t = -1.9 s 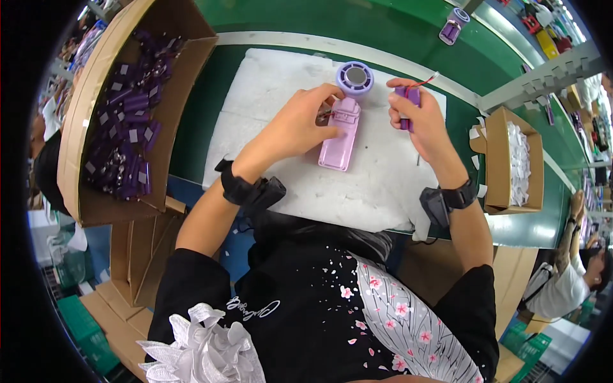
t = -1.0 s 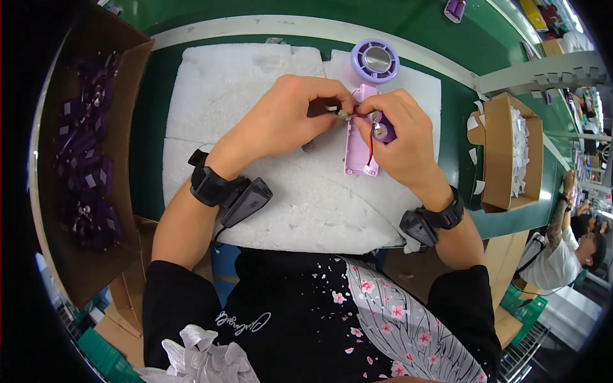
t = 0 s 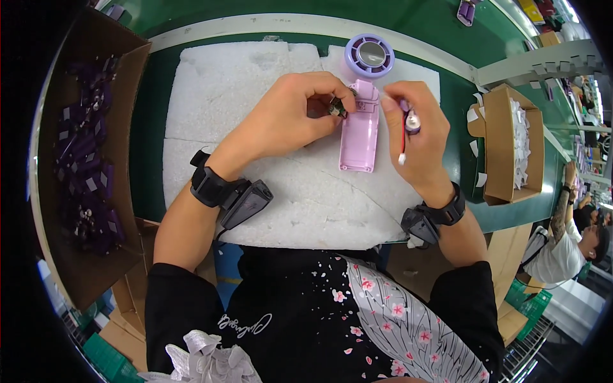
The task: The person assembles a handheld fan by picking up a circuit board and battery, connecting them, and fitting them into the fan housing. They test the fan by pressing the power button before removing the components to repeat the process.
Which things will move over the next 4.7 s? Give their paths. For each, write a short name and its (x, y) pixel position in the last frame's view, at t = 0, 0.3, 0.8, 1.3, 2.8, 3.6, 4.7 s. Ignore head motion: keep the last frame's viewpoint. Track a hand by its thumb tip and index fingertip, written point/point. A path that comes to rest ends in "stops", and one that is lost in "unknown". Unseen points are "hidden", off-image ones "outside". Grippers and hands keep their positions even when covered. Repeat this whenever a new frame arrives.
purple battery pack with wires: (410, 119) (389, 112) (397, 116) (386, 131) (388, 129) (385, 127) (392, 119)
small green circuit board: (337, 107) (335, 111) hidden hidden (333, 99) (353, 106) (360, 105)
left hand: (334, 126)/(343, 116) (344, 130)/(343, 120) (350, 98)/(341, 111) (347, 98)/(330, 121) (331, 122)/(334, 93) (336, 113)/(354, 89) (338, 113)/(349, 97)
right hand: (372, 110)/(376, 91) (374, 108)/(371, 80) (364, 116)/(366, 97) (358, 122)/(364, 113) (356, 125)/(359, 119) (354, 119)/(364, 93) (362, 112)/(372, 91)

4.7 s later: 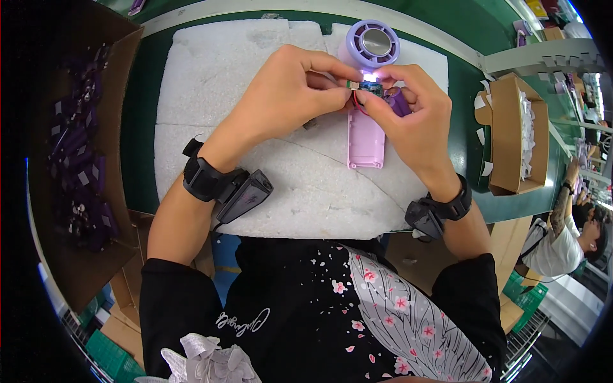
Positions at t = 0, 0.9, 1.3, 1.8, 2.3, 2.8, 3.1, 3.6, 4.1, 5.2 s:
pink and lavender handheld fan housing: (368, 101) (367, 101) (367, 100) (368, 102) (369, 103) (348, 76) (342, 81) (360, 81) hidden (333, 83)
purple battery pack with wires: (398, 102) (409, 110) (405, 113) (404, 118) (408, 108) (405, 103) (388, 102) (401, 84) (419, 55) (369, 108)
small green circuit board: (365, 87) (368, 97) (368, 97) (368, 99) (369, 103) (348, 68) (342, 72) hidden hidden (330, 85)
left hand: (342, 96)/(353, 79) (341, 101)/(363, 82) (346, 99)/(365, 79) (343, 101)/(366, 78) (341, 99)/(371, 88) (330, 81)/(356, 59) (325, 83)/(350, 63) (345, 53)/(359, 38) unknown
right hand: (367, 94)/(378, 73) (380, 103)/(387, 89) (379, 104)/(384, 90) (380, 106)/(383, 91) (379, 111)/(383, 89) (396, 105)/(379, 81) (400, 98)/(399, 85) (409, 93)/(409, 83) (430, 53)/(433, 46) (382, 120)/(387, 116)

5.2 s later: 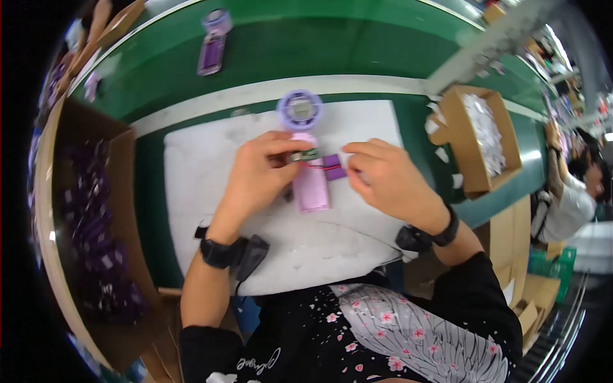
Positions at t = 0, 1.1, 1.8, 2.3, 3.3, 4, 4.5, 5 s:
pink and lavender handheld fan housing: (306, 153) (304, 145) (321, 145) (326, 145) (315, 150) (304, 147) (310, 147) (315, 148)
purple battery pack with wires: (339, 167) (343, 155) (359, 176) (355, 182) (327, 182) (311, 181) (318, 180) (324, 182)
small green circuit board: (304, 155) (301, 146) (323, 147) (332, 148) hidden (304, 152) (307, 151) (313, 154)
left hand: (295, 167)/(308, 147) (294, 161)/(305, 139) (322, 159)/(327, 139) (324, 155)/(333, 140) (313, 163)/(325, 145) (298, 178)/(307, 143) (310, 182)/(313, 143) (318, 181)/(317, 143)
right hand: (353, 173)/(355, 168) (362, 147)/(364, 123) (373, 202)/(338, 150) (365, 208)/(345, 160) (341, 206)/(334, 174) (317, 207)/(313, 166) (322, 208)/(311, 155) (320, 176)/(321, 157)

